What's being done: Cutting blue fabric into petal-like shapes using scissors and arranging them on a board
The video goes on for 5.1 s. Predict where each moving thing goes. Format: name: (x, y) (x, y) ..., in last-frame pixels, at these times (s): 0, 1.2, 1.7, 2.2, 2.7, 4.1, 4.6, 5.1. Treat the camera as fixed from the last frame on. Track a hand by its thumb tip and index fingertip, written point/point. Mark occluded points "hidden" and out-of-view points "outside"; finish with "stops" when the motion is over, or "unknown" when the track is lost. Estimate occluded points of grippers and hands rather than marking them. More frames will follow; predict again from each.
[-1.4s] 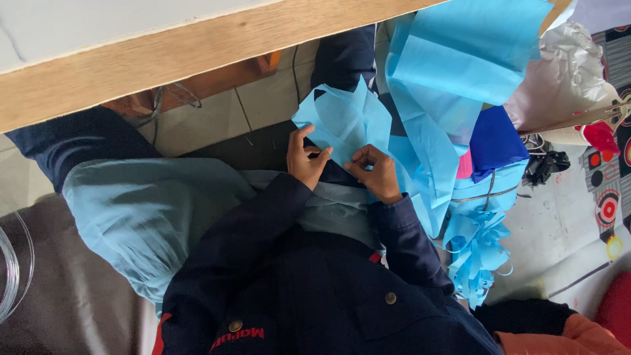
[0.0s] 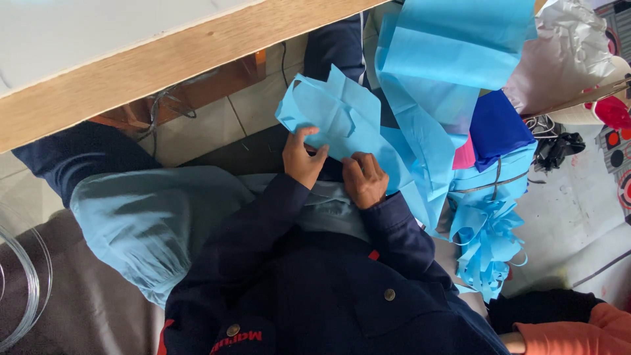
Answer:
light blue fabric sheet: (345, 120) (340, 110) (346, 120) (344, 126) (362, 129) (374, 136) stops
black-handled scissors: outside outside outside outside (381, 243) (351, 193) (347, 193) (352, 197)
left hand: (324, 145)/(314, 131) (325, 136)/(303, 121) (324, 137)/(304, 123) (322, 140)/(301, 124) (329, 140)/(305, 119) (332, 149)/(307, 132) stops
right hand: (348, 161)/(344, 162) (367, 170)/(362, 145) outside (413, 48)/outside (397, 266)/(363, 241) (342, 204)/(335, 187) (334, 207)/(331, 189) (345, 209)/(336, 193)

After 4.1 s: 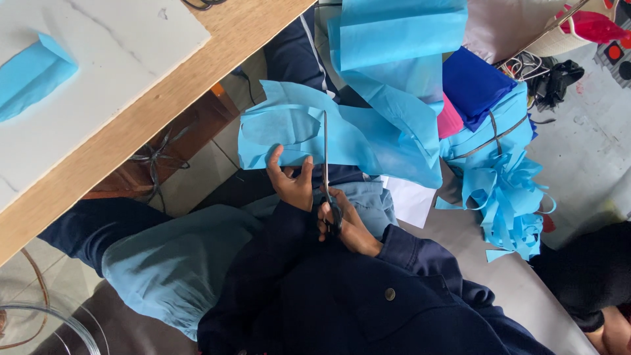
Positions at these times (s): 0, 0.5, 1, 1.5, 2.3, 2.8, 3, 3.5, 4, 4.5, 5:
light blue fabric sheet: (340, 133) (339, 134) (340, 130) (322, 124) (320, 122) (314, 119) (313, 119) (314, 125) (313, 125) (314, 130) (320, 133)
black-handled scissors: (327, 192) (326, 193) (330, 196) (348, 195) (340, 187) (344, 189) (345, 191) (342, 192) (343, 195) (344, 196) (340, 191)
left hand: (306, 157)/(279, 149) (307, 157)/(278, 149) (307, 156)/(279, 146) (297, 150)/(271, 132) (297, 153)/(271, 132) (295, 154)/(268, 125) (294, 156)/(267, 126) (297, 157)/(271, 123) (296, 161)/(268, 123) (296, 164)/(265, 122) (303, 169)/(273, 123)
right hand: (325, 204)/(319, 191) (320, 209)/(318, 194) (328, 208)/(322, 196) (356, 209)/(340, 200) (348, 207)/(332, 191) (357, 210)/(334, 194) (354, 217)/(336, 193) (346, 225)/(331, 191) (343, 228)/(331, 193) (345, 232)/(334, 196) (341, 233)/(330, 198)

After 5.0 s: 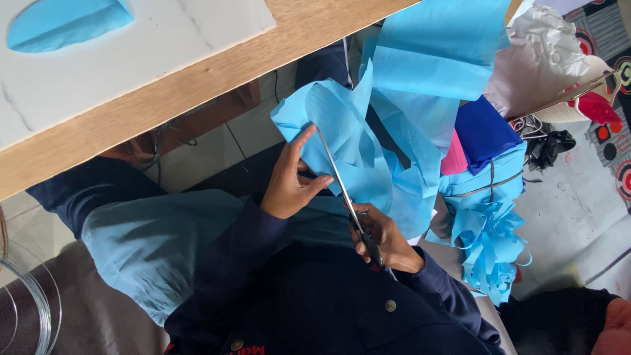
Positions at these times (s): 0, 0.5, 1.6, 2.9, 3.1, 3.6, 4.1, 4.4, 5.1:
light blue fabric sheet: (355, 148) (355, 147) (346, 154) (348, 163) (350, 163) (356, 171) stops
black-handled scissors: (351, 207) (350, 207) (340, 207) (338, 207) stops
left hand: (329, 179)/(312, 127) (328, 175)/(310, 124) (298, 153)/(286, 128) (302, 164)/(292, 136) (303, 166)/(293, 137) (309, 175)/(304, 144) (309, 177)/(305, 148) stops
right hand: (354, 250)/(345, 213) (351, 248)/(346, 210) (343, 251)/(336, 211) (339, 249)/(334, 209) (342, 254)/(336, 212) (340, 250)/(334, 207) stops

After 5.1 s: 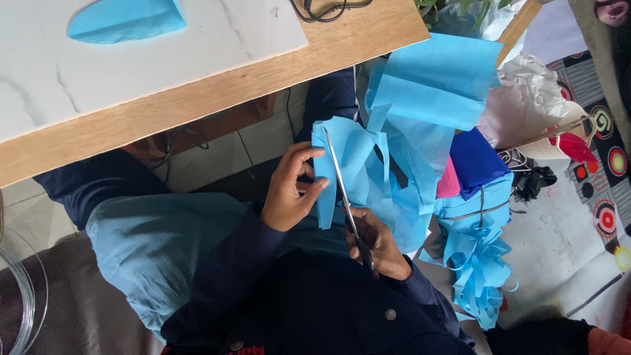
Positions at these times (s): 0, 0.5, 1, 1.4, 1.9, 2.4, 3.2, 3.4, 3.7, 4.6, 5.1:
light blue fabric sheet: (371, 176) (371, 178) (369, 178) (368, 176) (368, 177) (372, 180) (383, 183) (383, 183) (383, 182) (380, 183) (387, 185)
left hand: (323, 177)/(323, 151) (321, 180)/(322, 152) (320, 180)/(320, 150) (317, 178)/(318, 148) (317, 178)/(318, 149) (322, 180)/(323, 151) (329, 187)/(331, 157) (328, 186)/(331, 157) (329, 187)/(331, 156) (323, 185)/(324, 154) (328, 195)/(336, 164)

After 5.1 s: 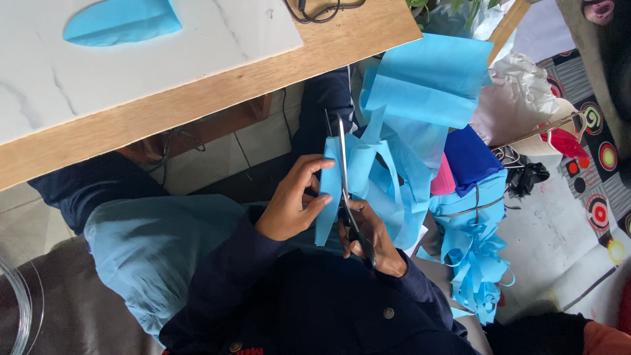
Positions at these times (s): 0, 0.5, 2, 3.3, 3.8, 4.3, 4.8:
left hand: (325, 193)/(332, 162) (324, 195)/(332, 163) (322, 200)/(331, 163) (315, 206)/(326, 165) (313, 207)/(326, 168) (312, 216)/(331, 177) (310, 222)/(330, 184)
right hand: (351, 245)/(340, 206) (349, 248)/(340, 207) (357, 252)/(344, 207) (350, 249)/(341, 203) (355, 251)/(346, 207) (362, 254)/(347, 203) (366, 257)/(349, 207)

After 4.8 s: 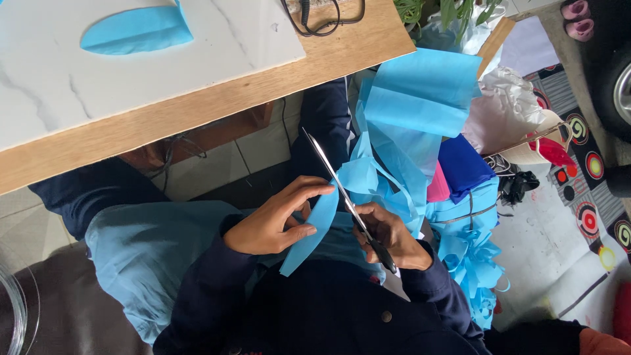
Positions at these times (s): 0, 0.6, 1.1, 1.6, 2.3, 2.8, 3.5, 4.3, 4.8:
light blue fabric sheet: (383, 185) (395, 194) stops
black-handled scissors: (351, 207) (358, 209) (365, 195) (342, 200) (342, 214) stops
blue fabric petal: hidden (313, 230) (307, 187) (309, 177) (313, 171) (319, 171) (255, 15) (253, 31) (253, 31)
folded blue fabric petal: hidden (312, 230) (306, 187) (309, 177) (299, 172) (302, 173) (261, 166) (266, 163) (275, 169)
left hand: (312, 227)/(332, 189) (310, 229)/(333, 193) (306, 185)/(302, 149) (308, 178)/(289, 154) (313, 179)/(282, 154) (323, 183)/(285, 156) (265, 160)/(241, 147) (260, 162)/(221, 151) (270, 166)/(229, 156)
right hand: (366, 261)/(349, 213) (371, 262)/(352, 215) (354, 228)/(366, 193) (339, 232)/(343, 205) (330, 219)/(337, 208) (324, 207)/(334, 207) (287, 65)/(263, 39) (299, 175)/(298, 147) (296, 185)/(308, 176)

